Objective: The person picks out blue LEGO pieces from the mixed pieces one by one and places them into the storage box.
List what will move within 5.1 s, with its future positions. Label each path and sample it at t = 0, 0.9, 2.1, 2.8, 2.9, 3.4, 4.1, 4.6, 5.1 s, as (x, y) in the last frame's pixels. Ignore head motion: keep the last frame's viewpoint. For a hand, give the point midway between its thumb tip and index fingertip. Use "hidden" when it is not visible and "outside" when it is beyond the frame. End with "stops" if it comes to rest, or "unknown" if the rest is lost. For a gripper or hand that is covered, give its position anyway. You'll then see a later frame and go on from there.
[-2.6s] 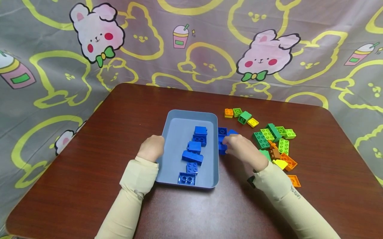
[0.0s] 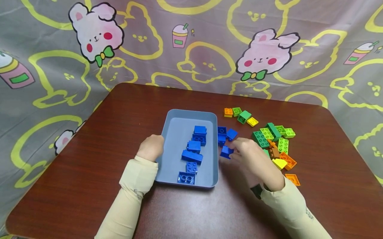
small blue LEGO brick: (226, 152) (217, 157) (205, 176) stops
right hand: (230, 154) (220, 160) (208, 177) (208, 179) (208, 179) (207, 178) (208, 170) (215, 162) (216, 160)

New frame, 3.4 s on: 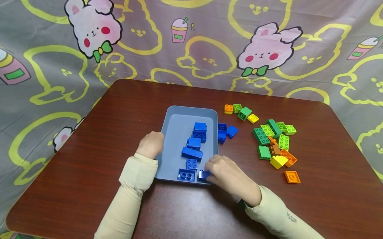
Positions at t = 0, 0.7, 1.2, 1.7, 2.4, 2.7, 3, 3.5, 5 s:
right hand: (207, 176) (209, 168) (215, 160) (216, 158) (217, 155) (219, 153) (222, 152) (222, 143) (221, 140)

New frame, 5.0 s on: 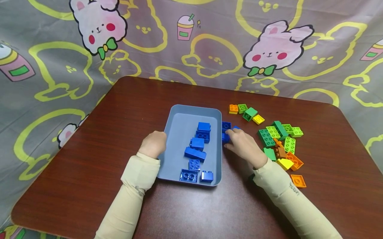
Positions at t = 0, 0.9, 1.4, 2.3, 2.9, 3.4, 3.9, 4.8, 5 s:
small blue LEGO brick: (226, 137) (226, 139) (227, 140) (231, 139) (232, 139) (226, 143) (221, 147) (213, 156) (211, 158)
right hand: (225, 141) (227, 142) (230, 142) (233, 141) (234, 142) (227, 146) (222, 150) (215, 159) (213, 161)

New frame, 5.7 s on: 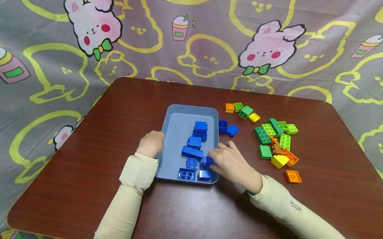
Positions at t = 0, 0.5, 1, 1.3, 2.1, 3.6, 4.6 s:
right hand: (209, 164) (209, 166) (208, 168) (208, 168) (209, 165) (217, 152) (226, 150)

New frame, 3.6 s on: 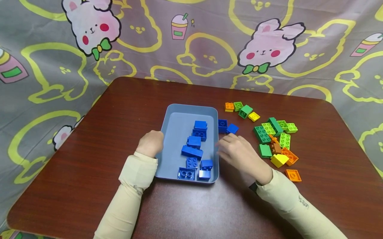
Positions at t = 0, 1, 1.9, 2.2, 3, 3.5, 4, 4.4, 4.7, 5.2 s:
right hand: (216, 151) (226, 149) (229, 144) (229, 142) (231, 138) (231, 136) (230, 134) stops

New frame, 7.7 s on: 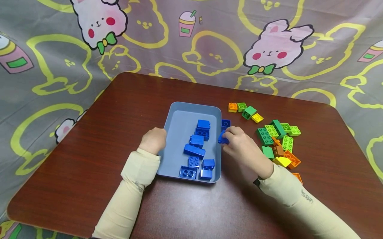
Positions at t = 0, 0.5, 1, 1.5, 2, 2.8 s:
small blue LEGO brick: (223, 138) (219, 142) (216, 146) (214, 148) (212, 151) (210, 152)
right hand: (222, 142) (219, 146) (216, 149) (213, 151) (211, 153) (209, 155)

